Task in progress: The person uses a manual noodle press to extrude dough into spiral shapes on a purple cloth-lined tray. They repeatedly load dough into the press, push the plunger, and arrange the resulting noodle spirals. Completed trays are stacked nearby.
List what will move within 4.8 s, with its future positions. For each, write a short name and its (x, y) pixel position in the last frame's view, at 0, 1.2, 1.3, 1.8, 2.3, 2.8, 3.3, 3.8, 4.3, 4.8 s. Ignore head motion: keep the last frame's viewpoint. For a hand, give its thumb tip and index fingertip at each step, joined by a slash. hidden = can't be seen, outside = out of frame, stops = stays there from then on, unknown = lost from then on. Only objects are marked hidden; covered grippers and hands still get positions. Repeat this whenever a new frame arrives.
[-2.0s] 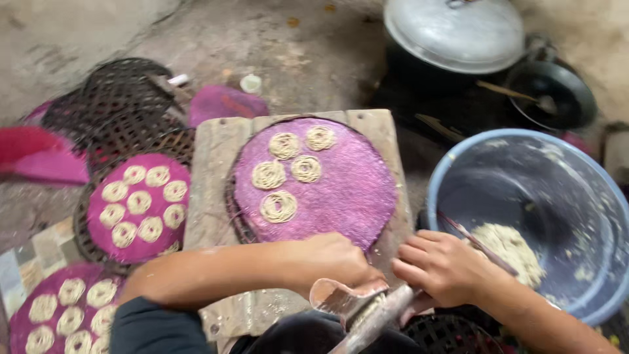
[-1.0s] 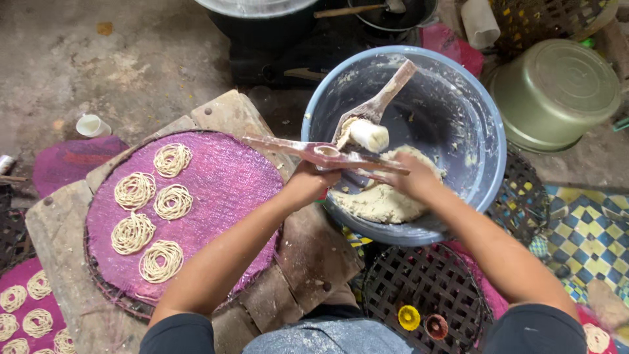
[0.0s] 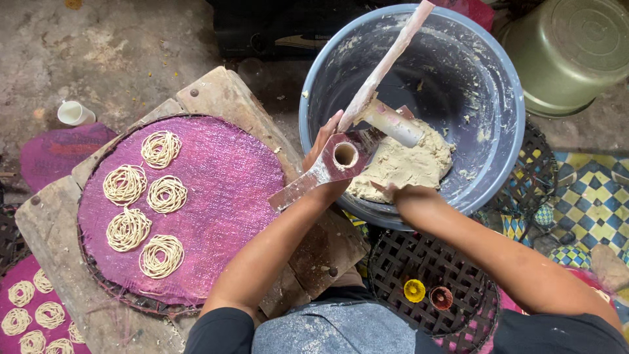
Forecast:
wooden noodle press barrel half: (343, 157) (338, 158) (337, 156) (324, 149) (312, 133) (301, 137) (308, 137) (264, 123) (214, 117) (208, 262)
wooden noodle press plunger half: (364, 103) (376, 131) (375, 129) (361, 115) (343, 96) (330, 92) (337, 99) (270, 59) (223, 63) (213, 246)
wooden dough stick: (383, 189) (430, 153) (428, 145) (409, 147) (430, 137) (427, 135) (397, 148) (334, 147) (383, 121) (322, 191)
left hand: (362, 153)/(349, 136) (349, 173)/(348, 134) (344, 179)/(347, 168) (343, 169)/(337, 113) (317, 151)/(313, 109) (318, 148)/(307, 100) (319, 155)/(311, 108) (285, 133)/(236, 77) (242, 125)/(221, 98) (229, 288)/(228, 246)
right hand: (390, 189)/(403, 209) (388, 168)/(387, 165) (379, 173)/(371, 164) (397, 158)/(394, 152) (430, 153)/(427, 147) (418, 154)/(417, 142) (379, 154)/(374, 150) (350, 175)/(335, 150) (400, 155)/(393, 128) (213, 236)/(186, 140)

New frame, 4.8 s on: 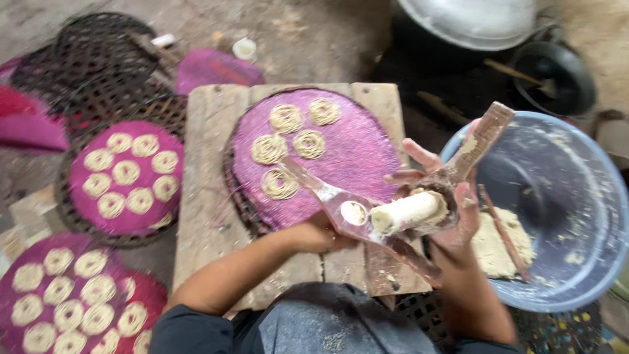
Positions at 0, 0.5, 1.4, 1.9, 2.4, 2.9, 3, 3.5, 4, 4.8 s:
wooden noodle press barrel half: (354, 214) (310, 221) (305, 187) (307, 182) (329, 176) (338, 158) (335, 161) (330, 147) (331, 146) (350, 134)
wooden noodle press plunger half: (437, 200) (327, 219) (326, 171) (327, 167) (350, 160) (365, 151) (364, 153) (349, 136) (349, 132) (371, 125)
left hand: (363, 242)/(372, 213) (328, 237)/(329, 215) (238, 127)/(253, 130) (238, 118)/(257, 119) (276, 120)/(307, 120) (305, 171)/(301, 153) (295, 143)/(306, 129) (263, 82)/(285, 92) (265, 81)/(289, 90) (321, 117)/(339, 127)
right hand: (467, 191)/(473, 127) (323, 243)/(313, 203) (355, 185)/(366, 210) (352, 180)/(363, 209) (373, 173)/(376, 178) (384, 166)/(381, 177) (384, 169)/(378, 191) (373, 146)/(379, 170) (372, 142)/(383, 168) (389, 138)/(388, 138)

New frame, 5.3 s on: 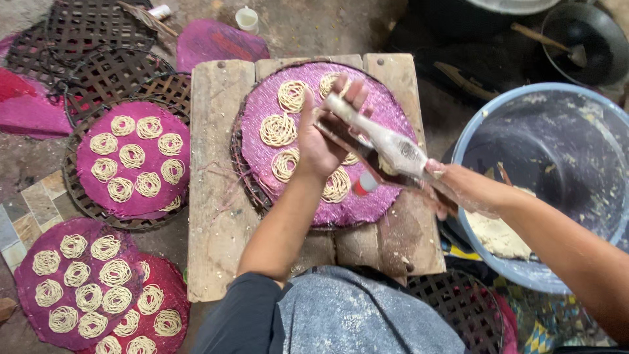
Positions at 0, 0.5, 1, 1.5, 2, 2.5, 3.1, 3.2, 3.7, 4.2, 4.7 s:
wooden noodle press barrel half: (378, 168) (382, 178) (391, 176) (395, 165) (418, 147) (448, 192) (448, 182) (448, 180) (384, 216) (428, 278) (505, 220)
wooden noodle press plunger half: (401, 152) (399, 165) (408, 160) (420, 155) (445, 147) (469, 205) (464, 195) (464, 193) (412, 222) (454, 312) (598, 245)
wooden dough stick: (505, 178) (505, 178) (505, 178) (505, 178) (505, 178) (505, 178) (505, 178) (505, 178) (505, 178) (505, 178) (541, 196)
left hand: (310, 89)/(344, 91) (315, 110)/(336, 128) (321, 109)/(344, 125) (361, 132)/(378, 149) (359, 173)/(361, 144) (275, 205)/(252, 198) (250, 80)/(254, 66) (263, 61)/(270, 51) (398, 217)/(421, 194) (415, 286)/(443, 272) (495, 230)/(502, 242)
right hand: (432, 161)/(428, 193) (428, 179)/(424, 188) (432, 172)/(434, 176) (449, 168)/(441, 178) (468, 179)/(440, 173) (470, 216)/(439, 185) (462, 196)/(432, 190) (463, 206)/(434, 189) (417, 245)/(426, 211) (494, 330)/(487, 317) outside

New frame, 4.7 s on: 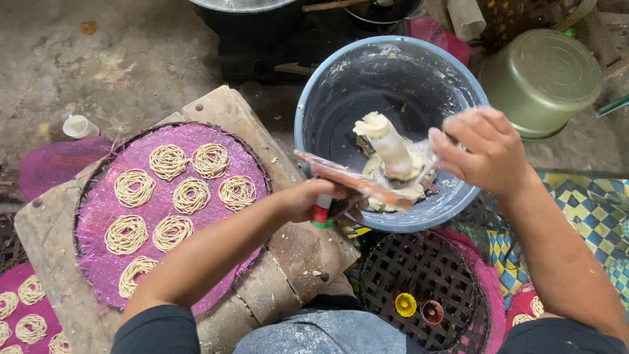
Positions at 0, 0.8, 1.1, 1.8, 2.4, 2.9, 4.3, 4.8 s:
wooden noodle press barrel half: (346, 183) (319, 144) (313, 147) (329, 151) (327, 163) (328, 169) (226, 206) (165, 238)
wooden noodle press plunger half: (401, 167) (350, 111) (347, 120) (349, 96) (338, 109) (344, 117) (240, 157) (169, 175)
wooden dough stick: (376, 158) (413, 152) (414, 153) (378, 177) (374, 199) (365, 193) (295, 175) (231, 194)
left hand: (341, 197)/(358, 201) (326, 164)/(327, 153) (320, 169)/(326, 160) (347, 159)/(339, 138) (349, 160)/(332, 134) (348, 167)/(331, 143) (241, 213)/(220, 180) (178, 227)/(146, 208)
right hand: (431, 159)/(438, 139) (433, 167)/(424, 148) (432, 169)/(423, 151) (390, 169)/(388, 169) (377, 197)/(384, 207) (362, 198)/(360, 190) (263, 201)/(255, 186) (220, 216)/(211, 200)

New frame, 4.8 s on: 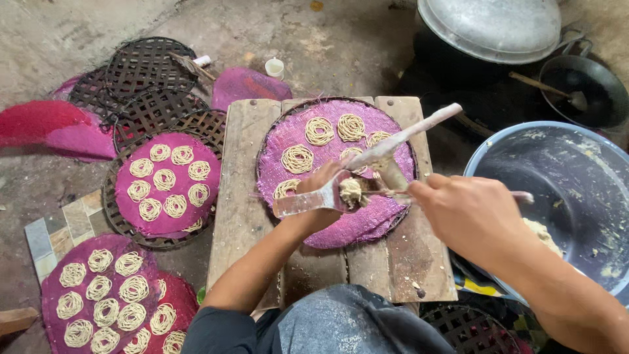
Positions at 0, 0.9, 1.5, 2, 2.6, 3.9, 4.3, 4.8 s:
wooden noodle press barrel half: (344, 193) (325, 175) (342, 204) (320, 203) (350, 190) (438, 202) (378, 232) (355, 239)
wooden noodle press plunger half: (380, 152) (329, 115) (381, 169) (359, 172) (391, 150) (509, 183) (485, 218) (373, 228)
wooden dough stick: (437, 195) (376, 187) (407, 204) (419, 189) (460, 197) (565, 278) stops
left hand: (355, 191)/(349, 164) (331, 182)/(319, 146) (353, 205)/(354, 173) (333, 216)/(334, 197) (361, 199)/(358, 176) (446, 233)/(451, 222) (389, 257)/(393, 228) (361, 253)/(365, 242)
right hand: (419, 204)/(413, 189) (387, 207)/(376, 189) (374, 215)/(378, 207) (400, 205)/(394, 191) (475, 219)/(469, 203) (547, 243)/(579, 206) (490, 217)/(514, 165) (368, 245)/(374, 200)

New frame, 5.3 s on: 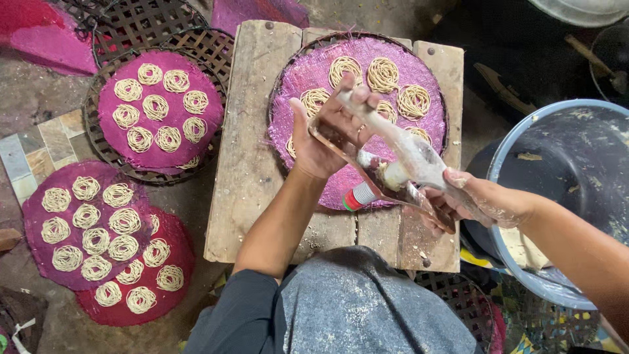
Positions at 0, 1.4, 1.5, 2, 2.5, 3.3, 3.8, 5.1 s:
wooden noodle press barrel half: (378, 179) (365, 155) (366, 154) (383, 155) (397, 152) (414, 142) (420, 135) outside
wooden noodle press plunger half: (419, 161) (386, 140) (387, 141) (413, 143) (420, 142) (437, 130) (444, 135) outside
left hand: (284, 99)/(349, 79) (319, 108)/(336, 117) (330, 127)/(338, 135) (327, 111)/(353, 100) (341, 76)/(362, 90) (359, 74)/(380, 84) (381, 119)/(389, 134) (274, 177)/(274, 159)
right hand: (448, 170)/(414, 204) (415, 156)/(414, 155) (416, 157)/(409, 154) (438, 161)/(426, 192) (444, 158)/(440, 188) (461, 146)/(455, 153) (469, 153)/(453, 149) (479, 349)/outside

